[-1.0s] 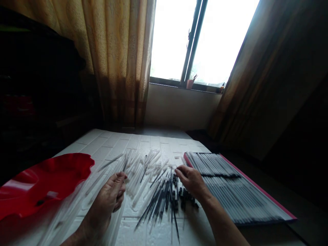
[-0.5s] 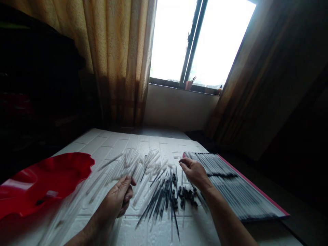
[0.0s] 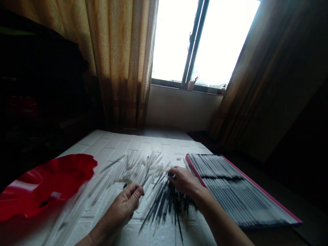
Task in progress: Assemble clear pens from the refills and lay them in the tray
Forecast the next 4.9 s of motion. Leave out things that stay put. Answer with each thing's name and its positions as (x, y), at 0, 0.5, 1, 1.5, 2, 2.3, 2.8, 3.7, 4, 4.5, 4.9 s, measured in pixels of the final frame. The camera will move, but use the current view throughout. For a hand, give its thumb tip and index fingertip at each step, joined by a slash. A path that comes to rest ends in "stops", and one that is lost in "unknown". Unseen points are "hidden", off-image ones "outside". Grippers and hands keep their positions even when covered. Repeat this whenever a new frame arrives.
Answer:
clear pen with black refill: (141, 187) (150, 192) (150, 196) (150, 197) (151, 199) (151, 200) (152, 194) (236, 174) hidden hidden hidden
left hand: (144, 187)/(141, 197) (149, 199)/(149, 204) (149, 202)/(149, 208) (149, 202)/(150, 209) (147, 205)/(146, 216) (146, 205)/(143, 218) (147, 201)/(148, 206) (154, 207)/(155, 200) unknown
right hand: (169, 177)/(167, 178) (164, 184)/(160, 184) (162, 189)/(157, 190) (161, 190)/(156, 191) (160, 195)/(156, 200) (159, 197)/(155, 202) (161, 191)/(159, 194) (230, 158)/(230, 153) (233, 176)/(228, 169) (231, 182)/(225, 177) (233, 181)/(226, 178)

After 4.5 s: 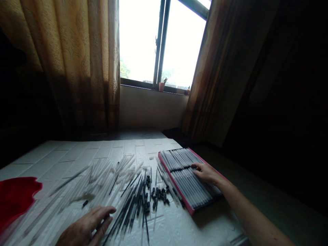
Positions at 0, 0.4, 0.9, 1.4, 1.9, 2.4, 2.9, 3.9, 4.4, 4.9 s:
clear pen barrel: hidden hidden hidden hidden (137, 173) (99, 200) (88, 198) (102, 208) (102, 206) (108, 199)
thin black pen refill: hidden hidden hidden hidden hidden hidden (128, 184) (135, 172) (118, 187) (112, 195)
right hand: (194, 170)/(190, 167) (196, 169)/(191, 168) (179, 166)/(176, 165) (137, 171)/(137, 166) (139, 172)/(138, 168) (105, 211)/(105, 207) (136, 178)/(132, 180) (136, 174)/(133, 173) (120, 175)/(125, 174) (112, 190)/(109, 187)

